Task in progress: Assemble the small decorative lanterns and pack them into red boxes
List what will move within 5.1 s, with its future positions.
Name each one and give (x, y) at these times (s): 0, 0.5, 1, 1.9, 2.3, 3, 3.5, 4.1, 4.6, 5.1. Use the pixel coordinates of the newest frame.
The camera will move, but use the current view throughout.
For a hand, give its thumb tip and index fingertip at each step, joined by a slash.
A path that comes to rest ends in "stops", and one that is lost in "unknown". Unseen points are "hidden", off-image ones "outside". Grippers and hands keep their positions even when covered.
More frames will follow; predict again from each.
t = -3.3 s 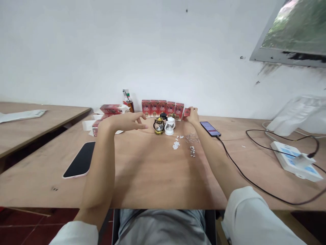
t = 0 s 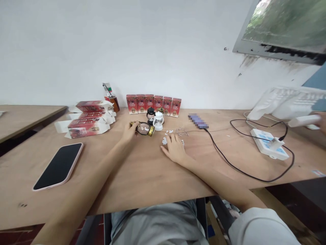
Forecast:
gold lantern: (145, 129) (144, 132) (143, 135) (143, 133) (145, 134) (147, 134) (151, 138) (159, 138) stops
right hand: (162, 146)/(165, 138) (173, 143)/(176, 133) (172, 151)/(182, 136) (181, 139)/(177, 137) (182, 142)/(175, 141) (180, 141)/(175, 139) (176, 138)/(173, 135) (169, 142)/(173, 137) stops

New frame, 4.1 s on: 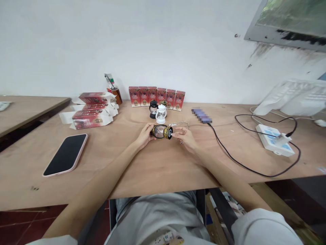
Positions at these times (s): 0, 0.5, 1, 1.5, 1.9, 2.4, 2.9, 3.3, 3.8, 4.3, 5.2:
silver button battery: hidden hidden hidden hidden (178, 138) (168, 140) hidden hidden hidden hidden hidden
silver button battery: hidden hidden hidden hidden hidden hidden hidden hidden (176, 137) (167, 141) (166, 142)
left hand: (155, 125)/(156, 126) (156, 125)/(157, 126) (155, 125)/(156, 126) (152, 124)/(155, 125) (152, 125)/(155, 125) (160, 129)/(164, 132) (159, 128)/(161, 130) (155, 127)/(157, 128) (159, 128)/(162, 131) stops
right hand: (171, 135)/(175, 130) (170, 136)/(174, 132) (170, 136)/(175, 131) (179, 137)/(178, 137) (177, 136)/(178, 138) (169, 141)/(169, 141) (177, 133)/(175, 133) (179, 140)/(178, 140) (176, 136)/(177, 138) (169, 144)/(167, 144) (169, 141)/(168, 142)

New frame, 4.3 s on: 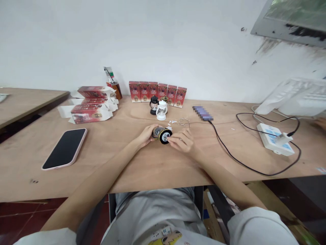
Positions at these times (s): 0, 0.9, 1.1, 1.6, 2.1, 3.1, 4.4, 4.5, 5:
gold lantern: (161, 133) (161, 134) (162, 134) (163, 126) (177, 124) (174, 128) (171, 131) stops
white battery cover: hidden hidden hidden hidden hidden (157, 121) (169, 129) stops
left hand: (160, 125)/(163, 129) (160, 127)/(163, 129) (160, 126)/(163, 129) (157, 122)/(159, 124) (169, 138)/(165, 129) (159, 121)/(162, 124) (169, 131)/(168, 132) (168, 131)/(169, 133) (173, 138)/(170, 130)
right hand: (170, 141)/(167, 141) (169, 138)/(168, 139) (167, 137)/(173, 130) (168, 138)/(173, 122) (175, 128)/(179, 121) (168, 134)/(173, 124) (166, 138)/(170, 125) stops

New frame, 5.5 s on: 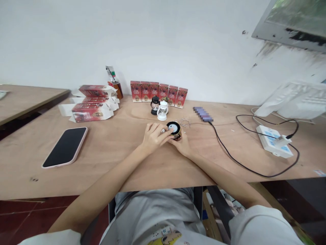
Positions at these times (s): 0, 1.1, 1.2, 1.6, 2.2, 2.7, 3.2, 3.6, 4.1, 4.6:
left hand: (172, 136)/(173, 130) (172, 136)/(171, 126) (172, 137)/(170, 127) (173, 140)/(168, 132) stops

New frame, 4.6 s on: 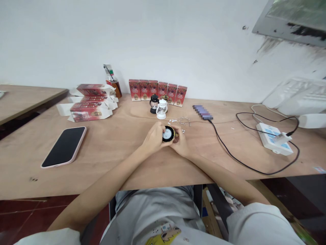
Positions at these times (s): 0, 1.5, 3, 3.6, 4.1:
gold lantern: (170, 134) (153, 124) stops
left hand: (172, 138)/(165, 133) (160, 126)/(162, 119) (160, 127)/(159, 118) stops
right hand: (164, 142)/(169, 127) (174, 124)/(173, 124) stops

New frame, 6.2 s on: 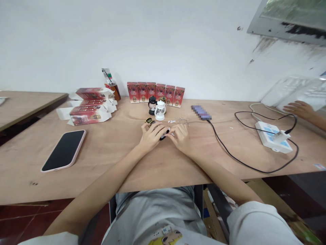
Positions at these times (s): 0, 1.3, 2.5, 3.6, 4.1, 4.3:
gold lantern: (157, 129) (155, 125) (151, 121) (152, 122) (153, 123) (154, 125)
left hand: (163, 133)/(168, 128) (159, 129)/(161, 122) (145, 116)/(144, 117) (146, 121)/(148, 121) stops
right hand: (166, 133)/(169, 134) (189, 123)/(187, 121) (198, 118)/(196, 117) (196, 121)/(196, 120) (185, 108)/(186, 104) (179, 109)/(180, 105)

